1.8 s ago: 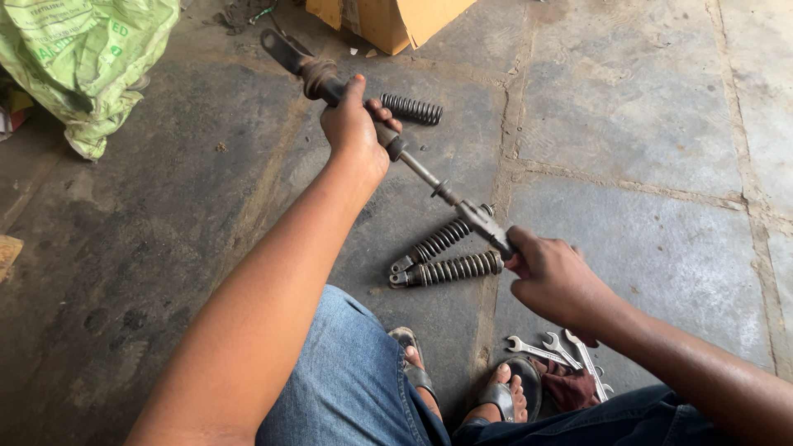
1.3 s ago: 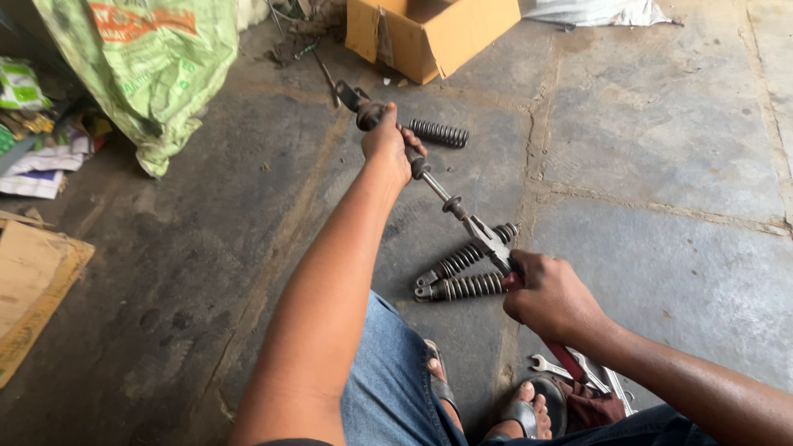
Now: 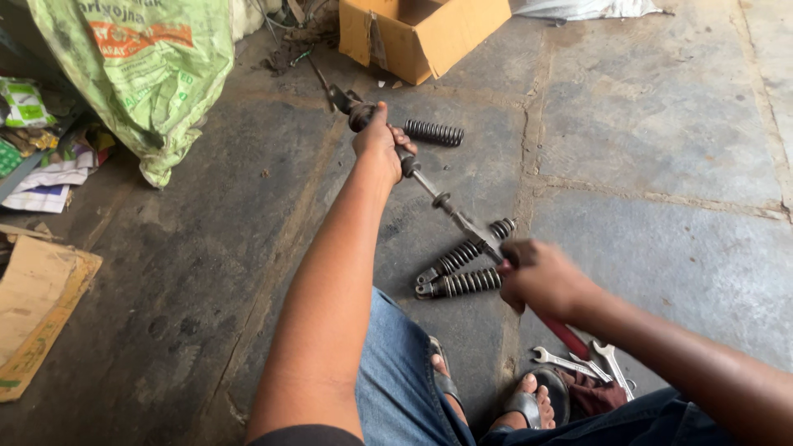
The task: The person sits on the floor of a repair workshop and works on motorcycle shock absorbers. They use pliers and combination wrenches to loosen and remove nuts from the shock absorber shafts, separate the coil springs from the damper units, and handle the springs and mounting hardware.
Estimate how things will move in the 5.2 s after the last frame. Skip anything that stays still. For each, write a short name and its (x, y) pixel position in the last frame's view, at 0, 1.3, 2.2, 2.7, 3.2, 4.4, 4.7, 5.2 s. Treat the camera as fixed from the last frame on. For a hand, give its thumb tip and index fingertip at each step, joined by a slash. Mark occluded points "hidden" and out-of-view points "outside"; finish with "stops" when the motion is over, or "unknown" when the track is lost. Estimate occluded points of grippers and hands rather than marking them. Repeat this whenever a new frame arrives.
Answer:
springless damper with forked end: (395, 149) (421, 79) (477, 37) (500, 49) (475, 88) (578, 312) stops
red-handled pliers: (506, 266) (547, 258) (528, 276) (521, 284) (505, 265) (616, 272) (647, 243) (651, 215)
coil-spring shock absorber with tan bushing: (468, 282) (468, 282) (468, 282) (468, 282) (468, 282) (473, 294) (498, 271) (542, 241)
left hand: (381, 101)/(386, 127) (439, 116)/(403, 41) (489, 172)/(464, 44) (496, 197)/(490, 64) (481, 119)/(464, 73) (487, 308)/(488, 285) (519, 282)/(514, 266) (567, 252)/(563, 229)
right hand: (507, 280)/(509, 270) (552, 285)/(549, 268) (527, 302)/(527, 282) (522, 314)/(527, 296) (521, 296)/(508, 248) (622, 277)/(639, 290) (649, 253)/(645, 247) (652, 226)/(632, 198)

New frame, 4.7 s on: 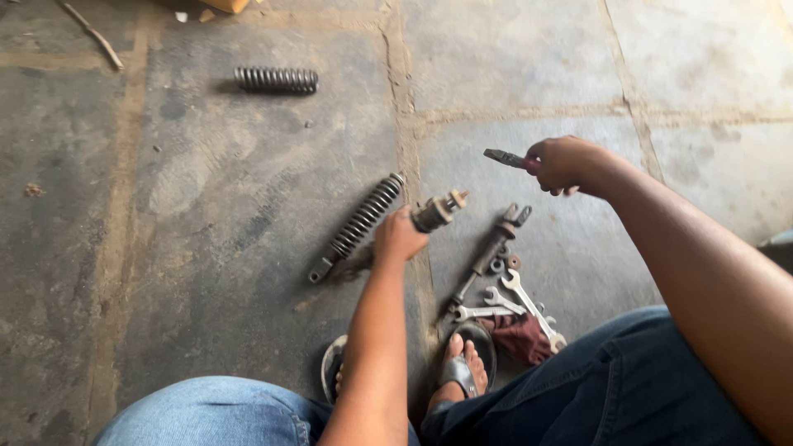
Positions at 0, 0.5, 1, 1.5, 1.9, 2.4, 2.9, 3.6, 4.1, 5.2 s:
red-handled pliers: (530, 166) (536, 142) (493, 145) (476, 159) (468, 164) (487, 146) (472, 164) (480, 154) (481, 158) (459, 175)
coil-spring shock absorber with tan bushing: (399, 235) (443, 195) (427, 179) (420, 199) (419, 184) (429, 182) (421, 197) (428, 197) (431, 208) (420, 190)
left hand: (422, 234)/(413, 217) (461, 193)/(453, 169) (461, 168)/(433, 135) (439, 194)/(435, 158) (448, 154)/(423, 140) (454, 167)/(435, 148) (445, 159)/(418, 147) (451, 181)/(443, 153) (452, 196)/(455, 171) (445, 158)/(428, 153)
right hand: (535, 176)/(529, 169) (539, 154)/(516, 126) (519, 174)/(469, 137) (485, 166)/(453, 143) (481, 189)/(468, 148) (512, 173)/(477, 139) (476, 201)/(468, 137) (499, 174)/(456, 140) (504, 172)/(457, 146) (476, 207)/(461, 151)

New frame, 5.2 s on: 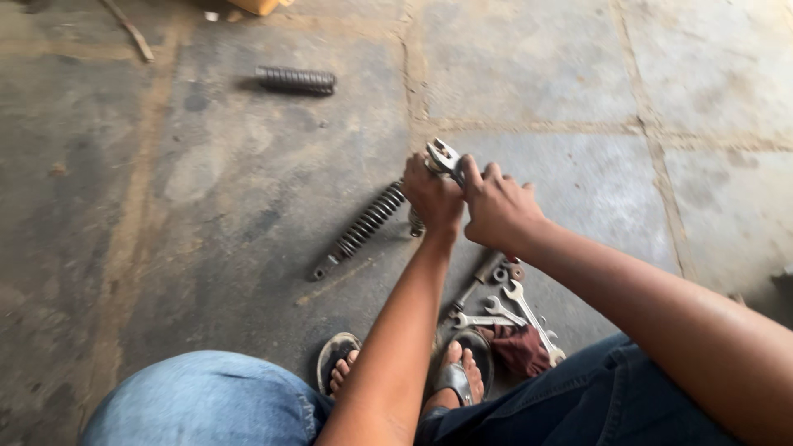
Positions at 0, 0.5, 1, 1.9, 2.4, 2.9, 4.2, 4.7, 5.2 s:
red-handled pliers: (467, 182) (467, 167) (468, 175) (469, 192) (478, 178) (485, 181) (485, 190) (504, 165) (494, 165)
coil-spring shock absorber with tan bushing: (429, 196) (426, 198) (422, 208) (418, 214) (424, 211) (436, 198) (435, 197) (439, 201) (434, 193)
left hand: (455, 165)/(438, 160) (457, 177)/(446, 156) (432, 211)/(429, 194) (448, 208)/(438, 168) (450, 210)/(449, 174) (456, 175)/(440, 153) (466, 181)/(451, 161) (468, 202)/(462, 174) (467, 186)/(450, 158)
right hand: (482, 215)/(471, 159) (496, 208)/(480, 181) unknown

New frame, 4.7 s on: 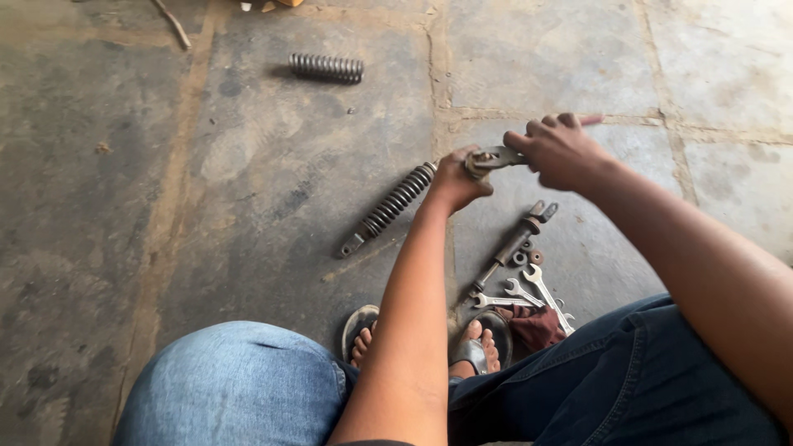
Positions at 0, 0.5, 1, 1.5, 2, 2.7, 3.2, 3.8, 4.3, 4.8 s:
red-handled pliers: (527, 151) (517, 150) (501, 183) (528, 154) (534, 141) (539, 140) (561, 136) (536, 140) (542, 144) (536, 148)
coil-spring shock absorber with tan bushing: (461, 186) (456, 178) (459, 187) (464, 184) (467, 188) (478, 188) (473, 181) (481, 186) (482, 187) (474, 186)
left hand: (490, 187)/(484, 160) (489, 172)/(473, 144) (484, 159)/(473, 150) (494, 185)/(483, 154) (496, 190)/(493, 151) (502, 195)/(502, 161) (511, 174)/(500, 148) (521, 182)/(512, 152) (523, 181)/(513, 154) (514, 173)/(504, 151)
right hand: (535, 170)/(513, 144) (520, 168)/(517, 150) (499, 200)/(513, 174) (530, 166)/(518, 152) (543, 154)/(516, 141) (539, 140)/(520, 139) (535, 153)/(539, 152) (510, 152)/(526, 144) (515, 154)/(534, 158) (519, 151)/(527, 146)

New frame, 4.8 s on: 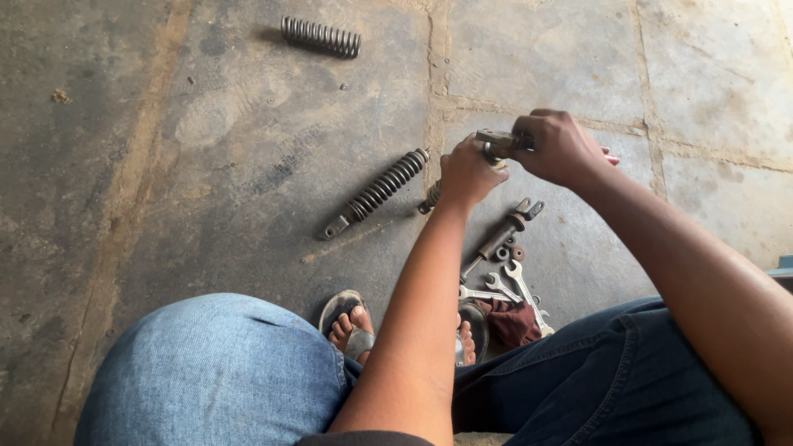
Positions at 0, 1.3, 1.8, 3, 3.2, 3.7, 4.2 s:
red-handled pliers: (530, 145) (508, 147) (504, 152) (507, 152) (507, 152) (502, 150) (509, 144)
left hand: (504, 168)/(496, 145) (492, 175)/(481, 156) (492, 180)/(483, 159) (494, 181)/(487, 152) stops
right hand: (513, 146)/(522, 142) (497, 150)/(493, 138) (476, 159)/(501, 155) (488, 156)/(500, 153) (486, 156)/(485, 137) (481, 153)/(496, 150) (482, 151)/(498, 146)

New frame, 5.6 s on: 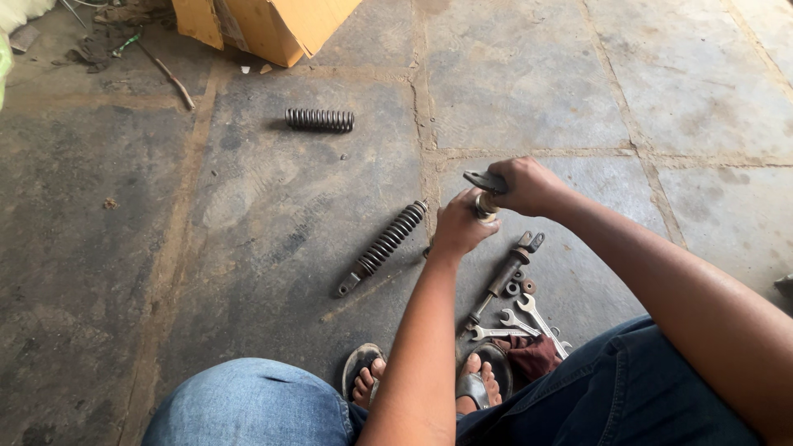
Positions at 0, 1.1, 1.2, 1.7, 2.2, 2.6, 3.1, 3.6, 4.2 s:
coil-spring shock absorber with tan bushing: (466, 223) (457, 215) (452, 213) (452, 215) (461, 216) (466, 223) (467, 223) (450, 211) (463, 219)
left hand: (498, 222)/(486, 196) (487, 211)/(469, 189) (483, 208)/(465, 190) (483, 210)/(466, 190) (490, 215)/(473, 192) (497, 219)/(483, 194) (503, 219)/(489, 196) (481, 206)/(460, 180) (493, 216)/(478, 193)
right hand: (486, 197)/(495, 186) (475, 187)/(493, 181) (468, 188)/(494, 188) (465, 190)/(472, 174) (479, 191)/(477, 175) (480, 189)/(497, 182) (487, 191)/(512, 188) (482, 181)/(507, 184) (474, 190)/(484, 178)

